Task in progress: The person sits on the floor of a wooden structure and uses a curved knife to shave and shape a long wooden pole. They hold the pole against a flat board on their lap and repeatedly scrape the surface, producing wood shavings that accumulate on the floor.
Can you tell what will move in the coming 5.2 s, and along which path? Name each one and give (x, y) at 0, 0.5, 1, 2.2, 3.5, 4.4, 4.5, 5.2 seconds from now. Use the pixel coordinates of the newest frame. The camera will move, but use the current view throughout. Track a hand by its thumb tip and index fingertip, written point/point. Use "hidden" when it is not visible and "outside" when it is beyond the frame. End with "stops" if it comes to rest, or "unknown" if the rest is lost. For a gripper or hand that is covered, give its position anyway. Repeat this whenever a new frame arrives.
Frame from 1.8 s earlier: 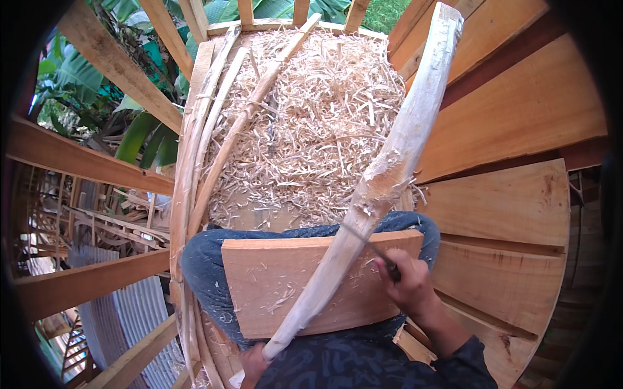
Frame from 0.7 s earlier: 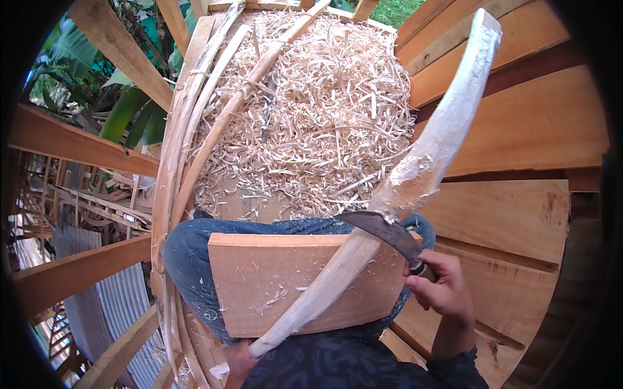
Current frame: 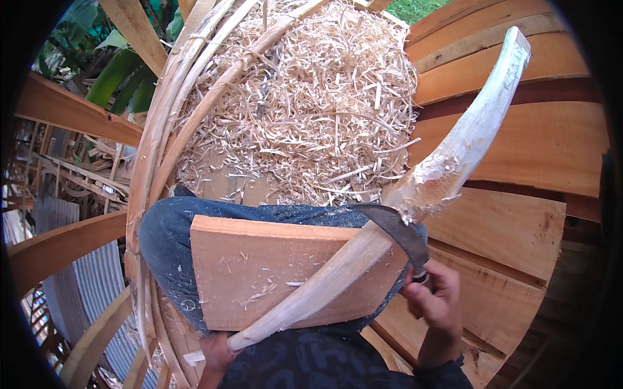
long pale knotted wooden pole: (393, 216) (392, 213) (384, 216) (373, 202) (363, 205) (389, 219) (395, 225) (389, 218)
curved knife with dark handle: (409, 240) (407, 240) (348, 275) (390, 237) (393, 238) (427, 222) (393, 260) (407, 248)
right hand: (402, 292)/(402, 286) (392, 281)/(402, 272) (360, 301)/(367, 291) (394, 287)/(387, 284) (400, 283)/(395, 283) (405, 268)/(410, 262) (392, 296)/(395, 289) (397, 297)/(398, 294)

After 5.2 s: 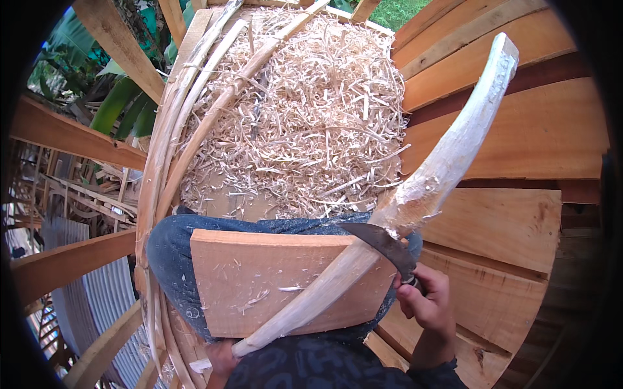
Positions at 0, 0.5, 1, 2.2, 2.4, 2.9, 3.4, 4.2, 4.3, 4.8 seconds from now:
long pale knotted wooden pole: (386, 226) (389, 224) (388, 215) (379, 208) (377, 209) (368, 209) (367, 209) (356, 218) (353, 219) (332, 218)
curved knife with dark handle: (395, 252) (401, 251) (400, 244) (402, 232) (397, 236) (387, 241) (391, 236) (381, 251) (375, 255) (323, 296)
left hand: (251, 349)/(234, 341) (254, 350)/(235, 343) (256, 349)/(235, 342) (255, 348)/(233, 344) (254, 349)/(232, 346) (247, 346)/(231, 344) (251, 348)/(231, 347) (246, 345)/(228, 344) (244, 344)/(228, 345) (235, 343)/(224, 345)
right hand: (387, 299)/(389, 297) (384, 297)/(384, 295) (371, 302)/(370, 302) (369, 295)/(368, 295) (371, 298)/(368, 300) (381, 288)/(379, 291) (376, 287)/(372, 288) (382, 296)/(380, 291) (373, 308)/(367, 300) (355, 320)/(347, 307)

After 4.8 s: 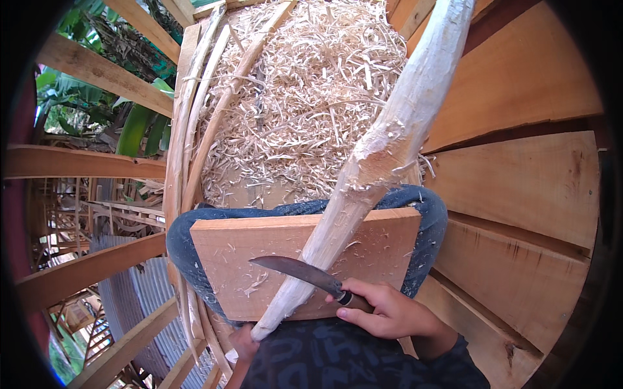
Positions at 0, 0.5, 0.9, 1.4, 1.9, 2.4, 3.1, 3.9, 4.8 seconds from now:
long pale knotted wooden pole: (354, 196) (340, 198) (340, 197) (345, 192) (358, 190) (368, 182) (383, 179) (346, 158) (249, 146)
curved knife with dark handle: (317, 278) (358, 230) (367, 224) (327, 263) (374, 215) (374, 211) (394, 208) (556, 151) (368, 74)
left hand: (263, 330)/(252, 333) (269, 330)/(254, 330) (271, 330)/(255, 329) (273, 332)/(256, 328) (276, 330)/(258, 326) (278, 331)/(258, 325) (278, 330)/(262, 327) (275, 325)/(260, 325) (264, 328)/(257, 325)
right hand: (353, 304)/(345, 290) (359, 287)/(353, 272) (370, 278)/(364, 264) (360, 288)/(354, 273) (393, 271)/(395, 237) (369, 268)/(375, 262) (371, 264)/(382, 260) (499, 165)/(491, 189) (398, 85)/(402, 87)

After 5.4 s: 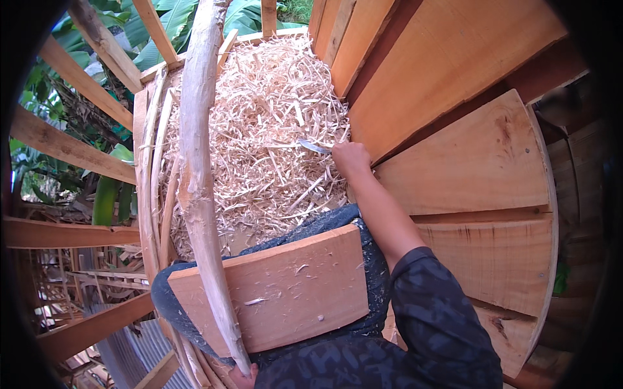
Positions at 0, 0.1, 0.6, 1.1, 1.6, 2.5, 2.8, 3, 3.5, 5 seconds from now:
long pale knotted wooden pole: (198, 212) (198, 210) (197, 204) (215, 201) (231, 194) (224, 200) (221, 199) (222, 201) (283, 184) (309, 182)
curved knife with dark handle: (319, 149) (316, 147) (321, 143) (318, 139) (325, 152) (281, 109) (277, 105) (295, 54) (336, 266) (321, 310)
left hand: (255, 362)/(249, 363) (253, 363)/(248, 362) (254, 358)/(245, 358) (257, 358)/(251, 361) (261, 358)/(255, 359) (259, 359)/(252, 363) (258, 358)/(251, 363) (261, 359)/(254, 362) (272, 362)/(260, 365) (276, 364)/(263, 362)
right hand: (342, 154)/(342, 155) (339, 154)/(341, 155) (328, 158)/(337, 157) (329, 150)/(340, 151) (336, 159)/(343, 158) (309, 105)/(311, 109) (307, 101)/(310, 104) (303, 75)/(310, 85) (311, 277)/(329, 292) (316, 310)/(329, 307)

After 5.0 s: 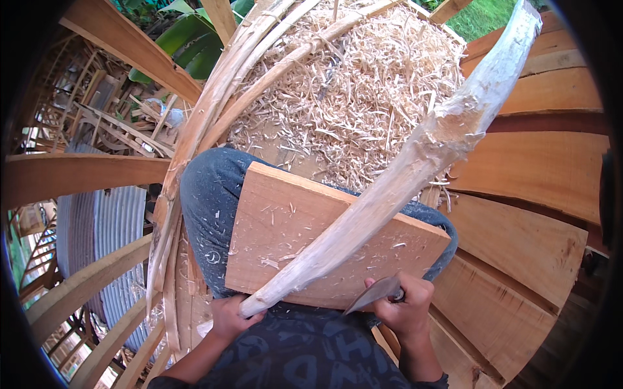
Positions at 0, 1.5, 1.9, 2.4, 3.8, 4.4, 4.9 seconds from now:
long pale knotted wooden pole: (415, 165) (400, 124) (399, 119) (390, 115) (381, 120) (385, 118) (390, 117)
curved knife with dark handle: (381, 290) (386, 208) (459, 158) (400, 174) (374, 199) (423, 131) (426, 127)
left hand: (266, 313)/(251, 303) (273, 311)/(253, 303) (277, 310)/(255, 304) (275, 309)/(255, 305) (271, 308)/(250, 304) (274, 309)/(253, 304) (277, 305)/(256, 302)
right hand: (375, 288)/(391, 291) (414, 220)/(418, 214) (462, 189)/(464, 195) (424, 199)/(428, 200) (407, 223)/(414, 214) (446, 162)/(450, 170) (446, 158)/(450, 164)

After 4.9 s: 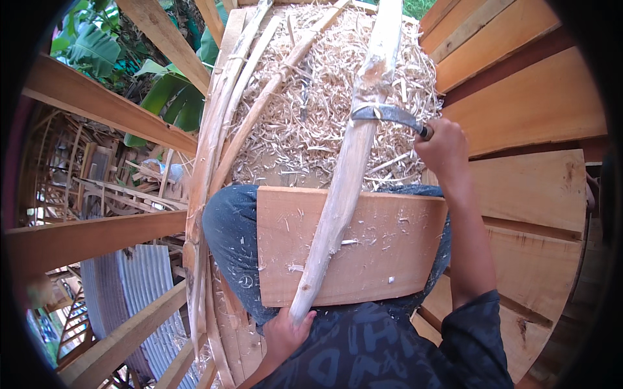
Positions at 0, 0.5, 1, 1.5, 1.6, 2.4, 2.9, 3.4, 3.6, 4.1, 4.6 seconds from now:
long pale knotted wooden pole: (364, 117) (363, 121) (361, 125) (348, 123) (340, 123) (357, 122) (358, 123) (362, 143) (343, 157) (340, 157) (353, 154)
curved knife with dark handle: (396, 115) (366, 166) (392, 124) (387, 124) (383, 124) (403, 119) (394, 118) (407, 139) (389, 151) (396, 152) (371, 212)
left hand: (314, 314)/(293, 317) (312, 312)/(293, 317) (311, 312)/(292, 319) (306, 312)/(289, 318) (305, 311)/(289, 317) (305, 310)/(289, 317) (310, 312)/(292, 318) (302, 317)/(288, 318) (296, 323)/(283, 318) stops
right hand: (422, 135)/(429, 140) (401, 168)/(413, 182) (423, 140)/(427, 148) (419, 143)/(420, 147) (416, 139)/(416, 142) (422, 136)/(427, 145) (423, 133)/(427, 137) (433, 174)/(431, 184) (414, 183)/(419, 180) (418, 201)/(427, 210) (405, 241)/(412, 243)

